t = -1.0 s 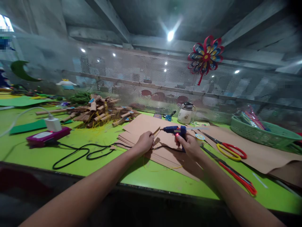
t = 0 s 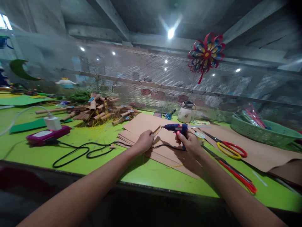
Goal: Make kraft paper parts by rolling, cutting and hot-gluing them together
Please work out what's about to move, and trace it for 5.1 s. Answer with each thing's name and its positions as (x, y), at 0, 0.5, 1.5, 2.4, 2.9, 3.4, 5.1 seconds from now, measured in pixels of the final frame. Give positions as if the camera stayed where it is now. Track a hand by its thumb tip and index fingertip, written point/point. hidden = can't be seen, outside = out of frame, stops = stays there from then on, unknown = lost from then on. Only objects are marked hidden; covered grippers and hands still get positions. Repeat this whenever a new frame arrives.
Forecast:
blue hot glue gun: (177, 129) (174, 131) (176, 130) (174, 131) (177, 131) (173, 133) (171, 134)
right hand: (178, 133)/(177, 137) (175, 136)/(175, 140) (176, 135)/(177, 140) (175, 136)/(176, 142) (176, 136)/(177, 142) (174, 137)/(175, 143) (172, 140)/(173, 143)

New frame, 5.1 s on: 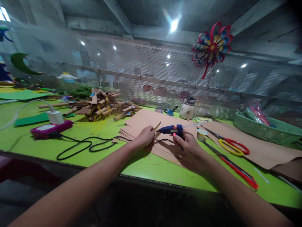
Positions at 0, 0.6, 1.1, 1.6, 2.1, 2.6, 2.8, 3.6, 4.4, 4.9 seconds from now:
blue hot glue gun: (173, 130) (175, 129) (177, 127) (176, 127) (179, 125) (174, 129) (177, 126) (176, 127) (173, 130) (185, 122)
right hand: (174, 135)/(174, 139) (175, 134)/(176, 138) (177, 131)/(178, 136) (177, 131)/(177, 135) (178, 128)/(178, 132) (175, 134)/(175, 138) (177, 131)/(177, 135) (176, 132)/(176, 137) (174, 135)/(175, 139) (186, 122)/(184, 126)

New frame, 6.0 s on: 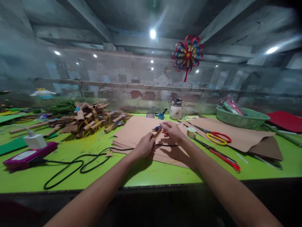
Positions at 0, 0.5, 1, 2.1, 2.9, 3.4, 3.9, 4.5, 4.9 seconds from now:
left hand: (155, 140)/(156, 142) (157, 140)/(158, 141) (159, 143)/(159, 140) (161, 137)/(157, 144) (161, 138)/(156, 144) stops
right hand: (161, 125)/(160, 126) (159, 132)/(160, 126) (160, 133)/(159, 130) (161, 130)/(160, 132) (159, 135)/(158, 128) (160, 132)/(159, 129) (160, 134)/(159, 128) (158, 134)/(159, 126) (162, 132)/(161, 127)

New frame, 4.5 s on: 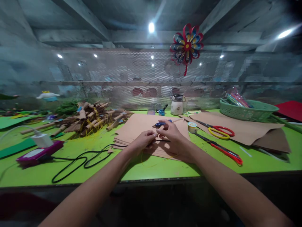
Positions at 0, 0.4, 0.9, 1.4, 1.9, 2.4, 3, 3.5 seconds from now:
folded kraft paper piece with yellow string: (156, 133) (157, 135) (157, 138) (159, 138) (161, 140) (159, 144) (150, 131) (140, 124)
left hand: (159, 135)/(156, 139) (159, 135)/(159, 137) (158, 135)/(161, 139) (159, 135)/(163, 140) (160, 138)/(164, 143) (160, 136)/(164, 140) (149, 125)/(150, 128) (141, 121)/(141, 124)
right hand: (157, 130)/(158, 121) (160, 127)/(160, 122) (164, 124)/(162, 120) (164, 122)/(162, 117) (163, 123)/(161, 118) (159, 128)/(157, 122) (158, 128)/(157, 130) (150, 139)/(148, 142)

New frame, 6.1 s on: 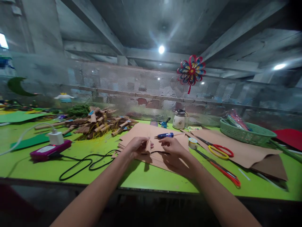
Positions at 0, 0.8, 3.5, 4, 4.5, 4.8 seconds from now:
folded kraft paper piece with yellow string: (149, 145) (150, 144) (146, 138) (150, 140) (149, 141) (149, 142)
left hand: (150, 140)/(150, 140) (151, 139)/(153, 140) (145, 134)/(148, 134) (149, 135)/(151, 136) unknown
right hand: (163, 147)/(157, 144) (155, 154)/(154, 156) (173, 132)/(174, 136) (167, 139)/(169, 140) (174, 138)/(172, 136) (171, 142)/(168, 140)

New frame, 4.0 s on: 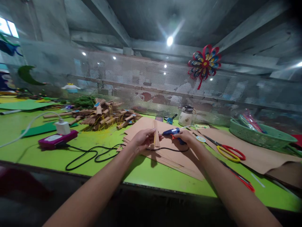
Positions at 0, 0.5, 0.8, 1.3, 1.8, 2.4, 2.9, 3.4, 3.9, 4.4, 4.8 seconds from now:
blue hot glue gun: (173, 133) (179, 130) (175, 133) (175, 136) stops
folded kraft paper piece with yellow string: (156, 136) (155, 137) (154, 138) (155, 140) (155, 141) (155, 143) stops
right hand: (173, 136)/(176, 137) (183, 135)/(180, 134) (180, 140)/(176, 138) (179, 142)/(176, 139) (178, 142)/(176, 140) (178, 142)/(177, 139) (179, 142)/(177, 140) stops

